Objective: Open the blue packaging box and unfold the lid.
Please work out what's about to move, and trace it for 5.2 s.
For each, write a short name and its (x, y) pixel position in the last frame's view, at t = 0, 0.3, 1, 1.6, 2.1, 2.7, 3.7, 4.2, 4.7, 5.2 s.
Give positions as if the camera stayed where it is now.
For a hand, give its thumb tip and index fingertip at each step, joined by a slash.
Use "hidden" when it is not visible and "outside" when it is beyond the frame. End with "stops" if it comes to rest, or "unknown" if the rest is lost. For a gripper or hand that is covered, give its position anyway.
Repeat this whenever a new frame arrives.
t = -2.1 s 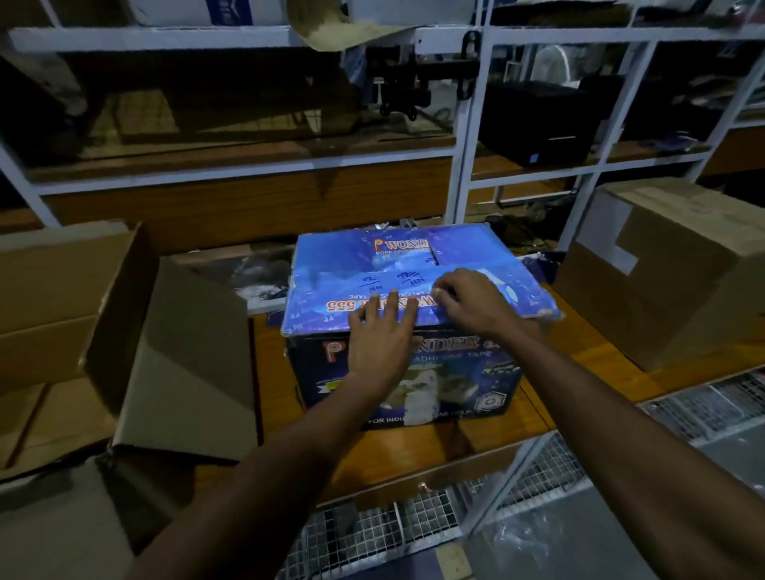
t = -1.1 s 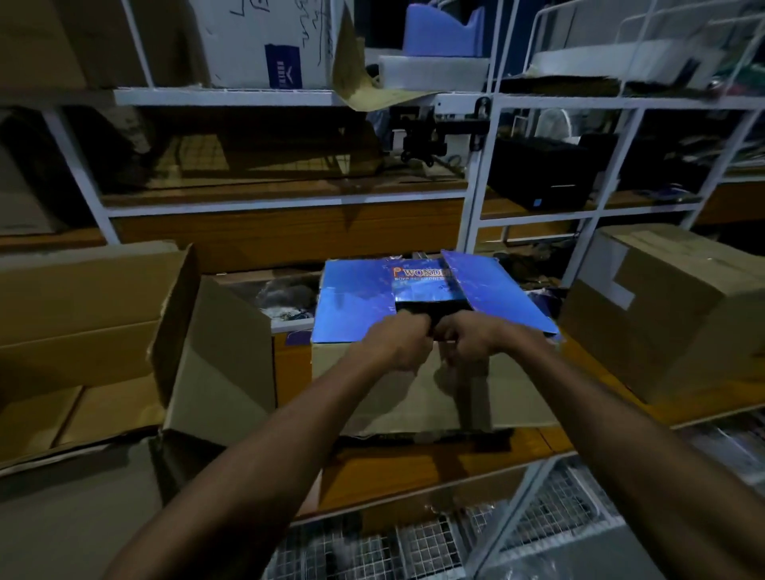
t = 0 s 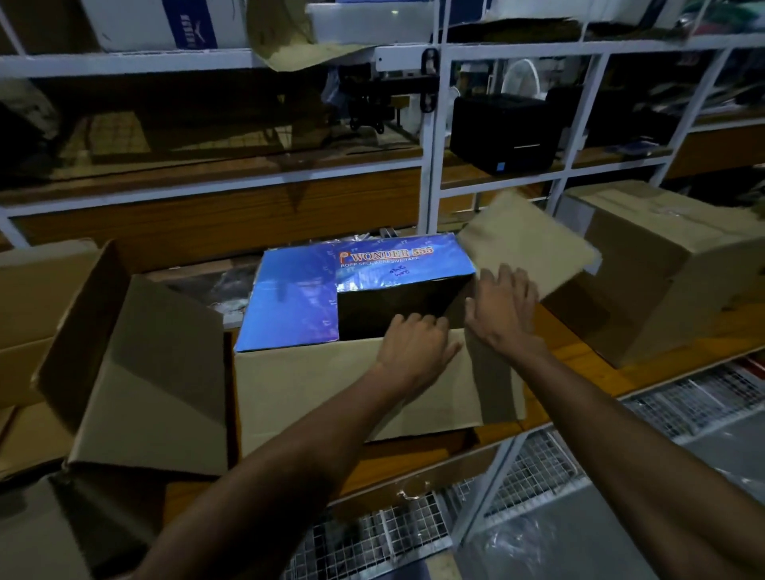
blue printed packaging box: (377, 335) (372, 333) (387, 339) (397, 343) (403, 337) (387, 337) (388, 343) (383, 345) (392, 354) (389, 356)
left hand: (461, 336)/(442, 330) (473, 337)/(449, 330) (490, 334)/(463, 347) (359, 318)/(344, 304) (268, 341)/(270, 327) (307, 297)/(286, 265) (331, 280)/(318, 242) (357, 312)/(341, 315) (367, 404)/(350, 346) (358, 420)/(341, 330)
right hand: (471, 302)/(488, 278) (482, 307)/(492, 306) (501, 311)/(504, 295) (364, 324)/(368, 324) (317, 351)/(322, 341) (331, 303)/(327, 250) (343, 279)/(344, 243) (362, 303)/(385, 326) (409, 392)/(404, 346) (429, 362)/(431, 335)

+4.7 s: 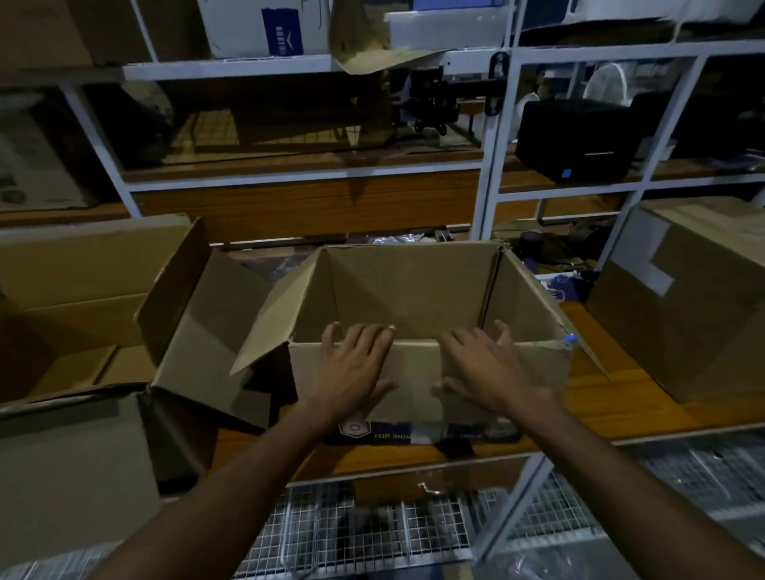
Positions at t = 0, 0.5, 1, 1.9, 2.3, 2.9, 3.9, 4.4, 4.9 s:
blue printed packaging box: (424, 341) (425, 333) (401, 195) (69, 159) (89, 236) (153, 280) (153, 305) (156, 314) (150, 309)
left hand: (396, 384)/(386, 328) (385, 397)/(378, 309) (354, 268)/(329, 164) outside outside outside outside outside outside
right hand: (436, 378)/(437, 336) (458, 353)/(463, 326) (432, 220)/(443, 166) outside outside outside outside outside outside

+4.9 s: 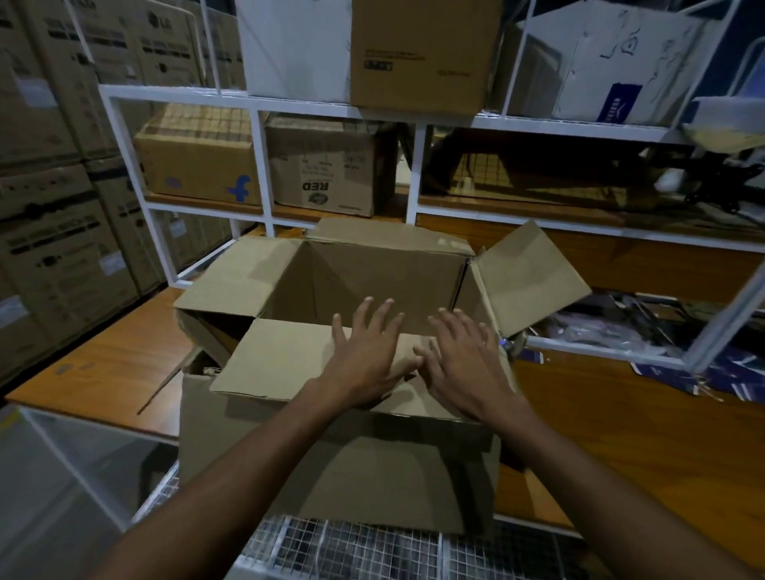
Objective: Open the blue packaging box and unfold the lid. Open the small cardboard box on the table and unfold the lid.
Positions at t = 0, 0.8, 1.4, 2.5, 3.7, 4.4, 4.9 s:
left hand: (418, 355)/(400, 313) outside outside outside outside outside outside
right hand: (417, 345)/(425, 316) outside outside outside outside outside outside

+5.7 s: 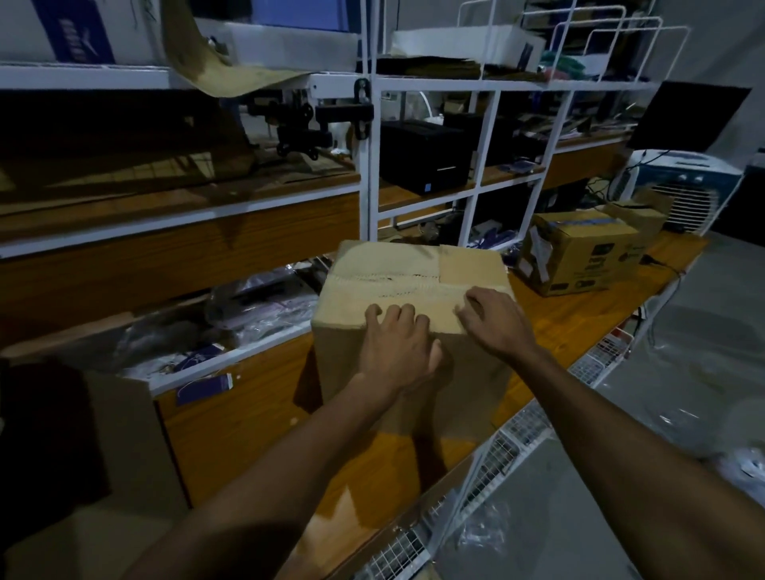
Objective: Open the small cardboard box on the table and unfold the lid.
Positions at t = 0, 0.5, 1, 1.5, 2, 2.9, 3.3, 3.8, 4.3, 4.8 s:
small brown cardboard box: (412, 335) (383, 353) (391, 351) (425, 359) (405, 359) (389, 361) (382, 363) (389, 373) (396, 372) (368, 361)
left hand: (438, 338)/(416, 324) (394, 317)/(379, 309) (384, 305)/(357, 290) (428, 279)/(420, 294) (417, 361)/(406, 340) (434, 344)/(411, 340) (435, 338)/(418, 342) (439, 349)/(420, 356) (416, 332)/(411, 347) (340, 313)/(309, 261)
right hand: (461, 303)/(470, 311) (404, 299)/(408, 291) (401, 296)/(407, 290) (424, 296)/(424, 303) (424, 344)/(407, 331) (445, 301)/(448, 290) (457, 302)/(448, 289) (459, 308)/(459, 306) (430, 315)/(423, 314) (350, 299)/(337, 265)

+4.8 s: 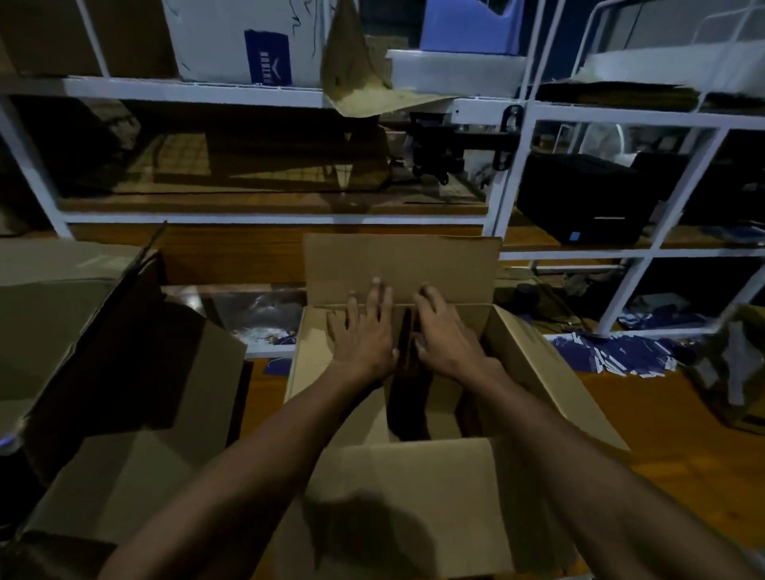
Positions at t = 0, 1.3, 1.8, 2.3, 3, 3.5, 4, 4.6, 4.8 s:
small brown cardboard box: (412, 413) (433, 417) (433, 422) (431, 420) (414, 430) (408, 427) (407, 425) (407, 423) (405, 416)
left hand: (401, 350)/(387, 286) (381, 313)/(376, 297) (349, 361)/(336, 360) (318, 355)/(322, 355) (381, 500)/(364, 404) (371, 510)/(352, 406) (366, 498)/(346, 408) (360, 503)/(344, 406) (356, 487)/(341, 392)
right hand: (417, 338)/(416, 298) (360, 347)/(358, 334) unknown

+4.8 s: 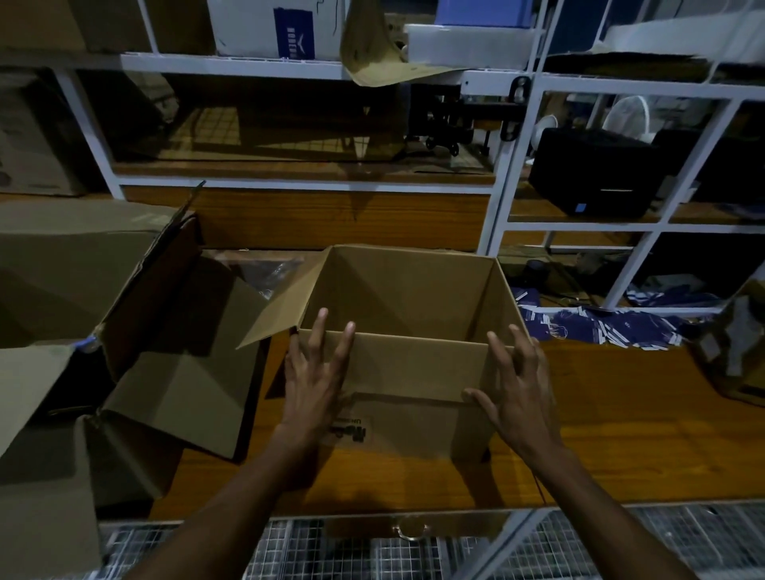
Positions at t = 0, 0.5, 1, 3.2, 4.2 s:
small brown cardboard box: (404, 349) (409, 340) (430, 298) outside outside
left hand: (360, 408)/(349, 324) (360, 395)/(354, 311) (376, 335)/(371, 246) outside outside
right hand: (466, 398)/(491, 333) (464, 389)/(486, 325) (495, 328)/(530, 268) outside outside

